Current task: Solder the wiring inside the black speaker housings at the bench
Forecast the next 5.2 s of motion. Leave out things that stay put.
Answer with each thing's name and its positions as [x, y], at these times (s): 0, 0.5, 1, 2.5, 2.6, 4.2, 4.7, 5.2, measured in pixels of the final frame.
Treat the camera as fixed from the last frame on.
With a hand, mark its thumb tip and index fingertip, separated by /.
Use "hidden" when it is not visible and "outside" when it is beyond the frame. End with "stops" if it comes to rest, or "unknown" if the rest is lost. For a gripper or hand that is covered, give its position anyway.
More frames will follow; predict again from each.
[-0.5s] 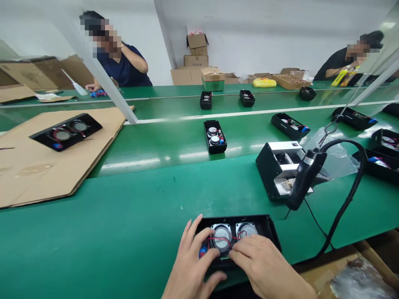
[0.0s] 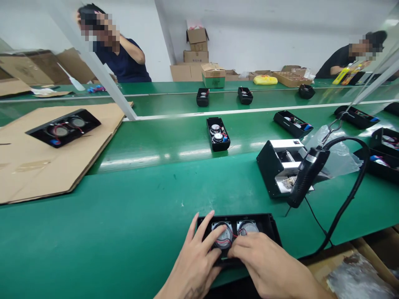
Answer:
black speaker housing: [237, 238] [237, 232] [236, 219] [236, 239] [237, 237] [247, 221] stops
black corded electric screwdriver: [307, 176] [307, 176] [307, 176] [307, 176] [317, 182] hidden hidden [398, 255]
left hand: [217, 258]/[221, 255] [225, 257]/[225, 250] [226, 241]/[212, 227] [225, 270]/[217, 257] [225, 270]/[217, 256] [247, 249]/[241, 241] [241, 239]/[243, 238] [244, 252]/[238, 242]
right hand: [244, 262]/[228, 262] [237, 259]/[226, 253] [232, 234]/[227, 225] [299, 174]/[305, 170] [298, 179]/[308, 175] unknown

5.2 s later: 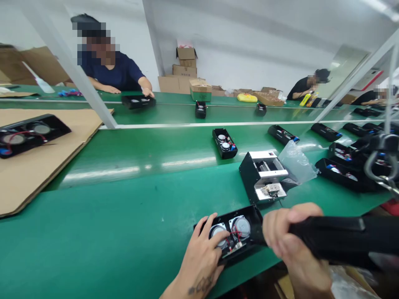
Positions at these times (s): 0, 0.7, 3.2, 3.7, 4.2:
black speaker housing: [231, 234] [227, 235] [233, 231] [220, 245] [219, 246]
black corded electric screwdriver: [324, 239] [310, 195] hidden [340, 223] [292, 213]
left hand: [226, 266]/[220, 256] [224, 263]/[215, 254] [221, 247]/[232, 236] [215, 272]/[209, 267] [233, 259]/[230, 252]
right hand: [296, 220]/[302, 209] [292, 189]/[299, 185] unknown

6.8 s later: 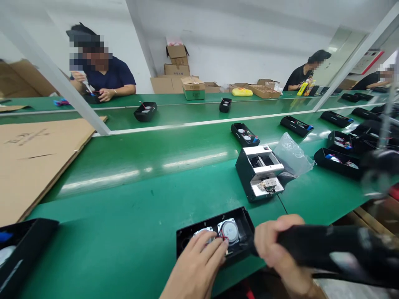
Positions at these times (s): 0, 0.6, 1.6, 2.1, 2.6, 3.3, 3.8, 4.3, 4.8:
black speaker housing: [216, 239] [211, 219] [181, 147] stops
black speaker housing: [22, 251] [22, 251] [76, 272] [96, 279] [198, 260] [207, 248] [209, 246] [212, 246] [216, 241]
left hand: [213, 252]/[223, 247] [177, 243]/[183, 251] unknown

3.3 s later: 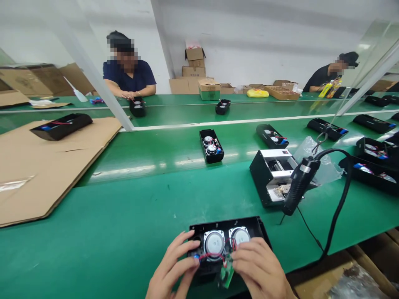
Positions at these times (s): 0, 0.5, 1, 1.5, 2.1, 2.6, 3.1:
black speaker housing: [228, 247] [226, 245] [227, 246] [231, 242] [231, 234] [233, 231] [232, 251]
left hand: [188, 265]/[198, 265] [202, 275]/[210, 257] [206, 269]/[217, 263] [213, 268]/[219, 261] [221, 262]/[205, 248] [219, 257]/[206, 246] [219, 284]/[212, 268]
right hand: [241, 264]/[233, 268] [232, 268]/[221, 270] [241, 276]/[222, 275] unknown

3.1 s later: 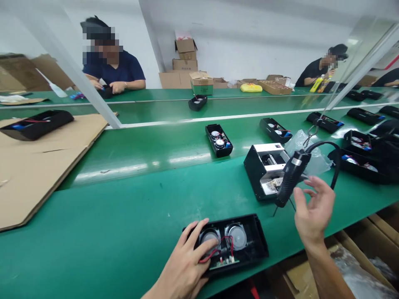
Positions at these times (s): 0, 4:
black speaker housing: [226, 246] [225, 235]
black corded electric screwdriver: [291, 178] [357, 201]
left hand: [214, 278]/[208, 263] [219, 259]/[208, 257]

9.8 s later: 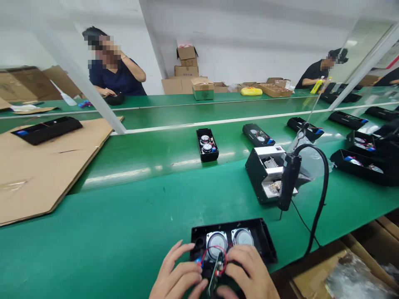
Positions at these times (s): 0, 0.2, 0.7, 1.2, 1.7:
black speaker housing: [232, 247] [231, 246] [233, 249] [233, 248] [233, 229]
left hand: [196, 275]/[198, 281] [190, 276]/[197, 279] [206, 275]/[215, 267] [216, 273]/[218, 261] [222, 259]/[208, 244]
right hand: [227, 276]/[226, 275] [237, 244]/[228, 246] [246, 273]/[229, 276] [233, 268]/[228, 279] [226, 249]/[222, 235]

